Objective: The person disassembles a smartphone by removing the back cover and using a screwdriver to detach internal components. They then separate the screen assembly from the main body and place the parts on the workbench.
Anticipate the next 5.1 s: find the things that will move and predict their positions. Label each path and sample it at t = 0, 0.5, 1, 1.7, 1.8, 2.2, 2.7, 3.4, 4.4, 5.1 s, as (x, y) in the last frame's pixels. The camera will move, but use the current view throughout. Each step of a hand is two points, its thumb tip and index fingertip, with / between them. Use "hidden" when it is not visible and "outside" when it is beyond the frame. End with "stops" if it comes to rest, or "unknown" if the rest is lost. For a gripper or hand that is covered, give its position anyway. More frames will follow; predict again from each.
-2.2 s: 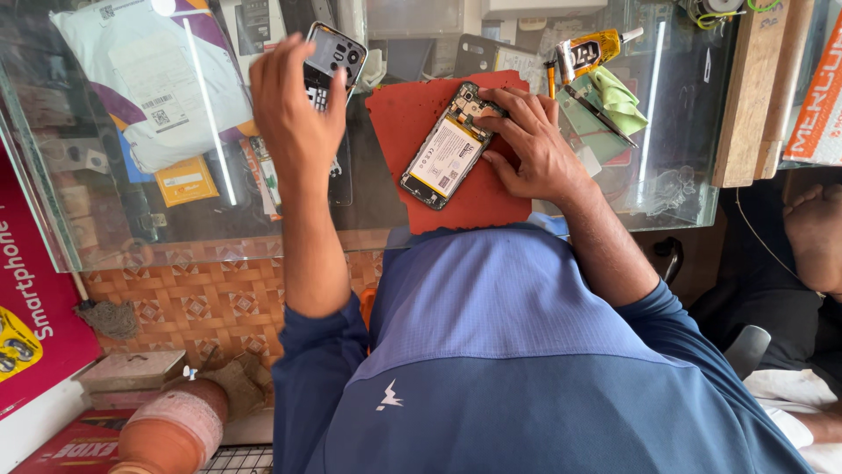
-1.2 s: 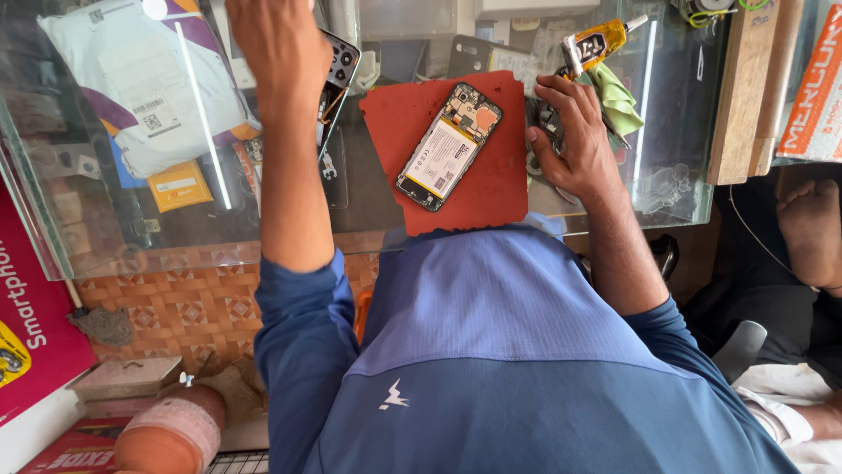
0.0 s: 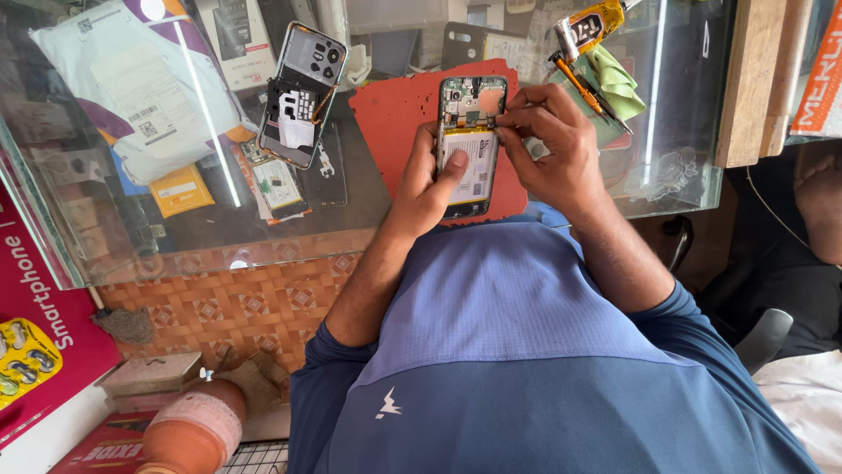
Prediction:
opened smartphone with exposed battery: (470, 145) (470, 146) (459, 141) (452, 138) (452, 137) (447, 137) (451, 132) (438, 135) (445, 213) (428, 219)
left hand: (461, 150)/(459, 128) (443, 149)/(465, 127) (415, 130)/(473, 117) (418, 130)/(454, 113) (418, 130)/(454, 113) (415, 132)/(449, 117) (459, 143)/(452, 109) (445, 143)/(441, 114) (451, 226)/(444, 196) (428, 221)/(426, 202)
right hand: (503, 130)/(505, 118) (497, 131)/(500, 117) (496, 163)/(509, 146) (474, 197)/(475, 185) (474, 195)/(479, 187) (474, 189)/(483, 190) (527, 186)/(516, 179) (550, 160)/(556, 177) (527, 201)/(536, 211) (582, 186)/(626, 214)

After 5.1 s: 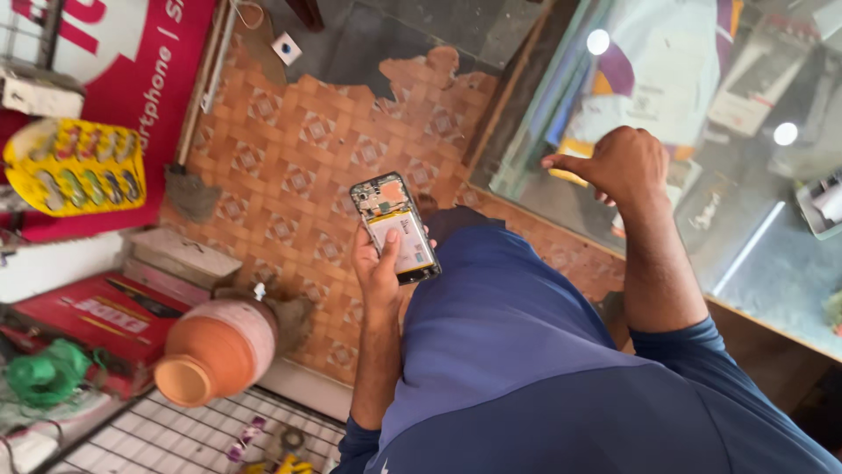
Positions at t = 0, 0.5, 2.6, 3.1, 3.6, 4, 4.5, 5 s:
opened smartphone with exposed battery: (395, 229) (394, 238) (388, 261) (373, 213) (431, 158) (403, 147) (386, 152) (384, 142)
long metal pry tool: hidden hidden hidden (499, 160) (583, 191) (574, 184) (542, 209) (501, 199)
left hand: (394, 231)/(390, 213) (369, 236)/(386, 224) (359, 265)/(376, 250) (345, 220)/(361, 203) (441, 176)/(431, 146) (417, 164)/(409, 138) (404, 168)/(390, 142) (405, 168)/(383, 138)
right hand: (545, 160)/(598, 178) (618, 204)/(660, 209) unknown

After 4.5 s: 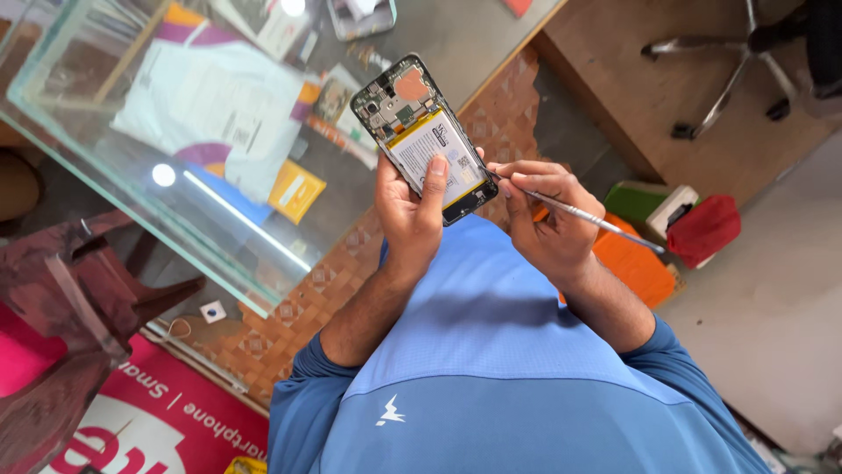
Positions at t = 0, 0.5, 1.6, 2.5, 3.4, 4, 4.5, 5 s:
opened smartphone with exposed battery: (424, 140) (421, 129) (414, 128) (408, 118) (430, 143) stops
long metal pry tool: (579, 213) (537, 198) (554, 182) (551, 94) (615, 169) (572, 204) (543, 153) (588, 121)
left hand: (441, 157)/(429, 129) (439, 158)/(420, 125) (420, 154)/(410, 127) (429, 133)/(410, 109) (454, 173)/(426, 134) (454, 174)/(425, 140) (450, 174)/(426, 137) (447, 173)/(422, 136)
right hand: (506, 182)/(519, 178) (491, 164)/(508, 170) (489, 152)/(501, 150) (539, 133)/(548, 102) (536, 158)/(554, 150) (498, 163)/(524, 163) (502, 148)/(524, 148) (513, 135)/(530, 131)

